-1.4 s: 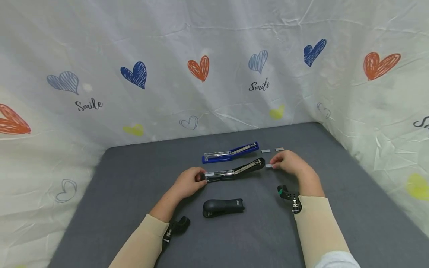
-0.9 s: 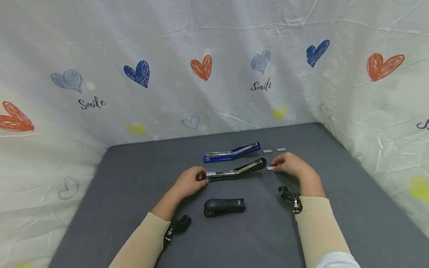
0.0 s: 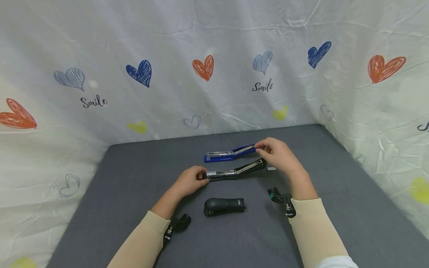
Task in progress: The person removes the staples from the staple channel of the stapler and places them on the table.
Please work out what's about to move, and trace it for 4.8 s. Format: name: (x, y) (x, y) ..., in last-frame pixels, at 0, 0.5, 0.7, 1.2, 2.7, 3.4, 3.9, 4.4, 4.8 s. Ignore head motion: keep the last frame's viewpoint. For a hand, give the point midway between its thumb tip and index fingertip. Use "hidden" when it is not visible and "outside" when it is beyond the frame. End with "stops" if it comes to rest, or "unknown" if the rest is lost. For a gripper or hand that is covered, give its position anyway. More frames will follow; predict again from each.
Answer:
silver staple strip: (211, 173) (211, 173) (211, 173) (211, 173) (211, 172) (229, 157) (252, 151) (271, 152) (281, 157)
right hand: (254, 150) (232, 159) (224, 168) (216, 178) (210, 170) (232, 157) (254, 152) (274, 152) (284, 158)

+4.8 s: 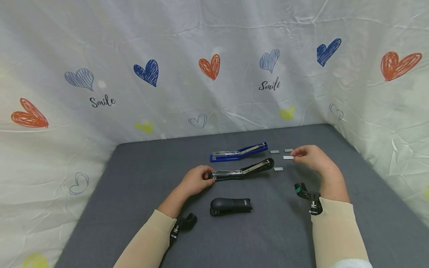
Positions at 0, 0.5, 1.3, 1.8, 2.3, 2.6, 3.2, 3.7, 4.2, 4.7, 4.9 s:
silver staple strip: (288, 157) (292, 167) stops
black stapler: (231, 207) (231, 207) (231, 207) (231, 207) (218, 209) (218, 207) (220, 204) (232, 206) (239, 205) (245, 203) (245, 203)
right hand: (292, 158) (296, 168) (270, 153) (216, 203) (214, 208) (212, 207) (216, 200) (233, 193) (247, 191) (262, 193) (267, 195)

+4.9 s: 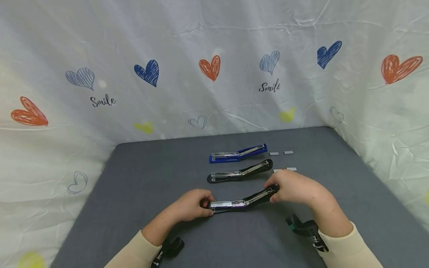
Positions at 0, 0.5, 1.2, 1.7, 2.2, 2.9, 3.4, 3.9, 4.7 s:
black stapler: (242, 204) (240, 204) (233, 206) stops
silver staple strip: (227, 203) (227, 203) (227, 203) (227, 203) (227, 203) (226, 203) (231, 200) (241, 198) (269, 191)
right hand: (266, 197) (265, 199) (239, 193) (233, 206) (229, 205) (227, 203) (233, 202) (245, 200) (273, 192)

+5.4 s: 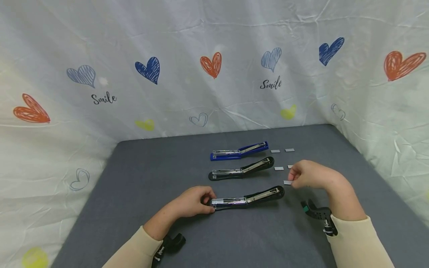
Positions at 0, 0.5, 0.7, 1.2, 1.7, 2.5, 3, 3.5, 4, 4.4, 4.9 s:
silver staple strip: (288, 182) (287, 190) (288, 192) stops
right hand: (292, 185) (292, 191) (292, 194) (291, 192) (280, 174) (245, 182) (226, 202) (222, 204) (217, 202) (215, 198) (217, 198)

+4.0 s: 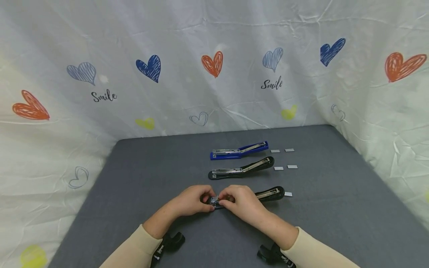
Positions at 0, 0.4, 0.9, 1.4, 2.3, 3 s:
silver staple strip: (216, 199) (216, 199) (217, 198) (227, 195) (281, 181) (302, 192)
right hand: (217, 201) (215, 197) (217, 198) (229, 195) (283, 182) (305, 194)

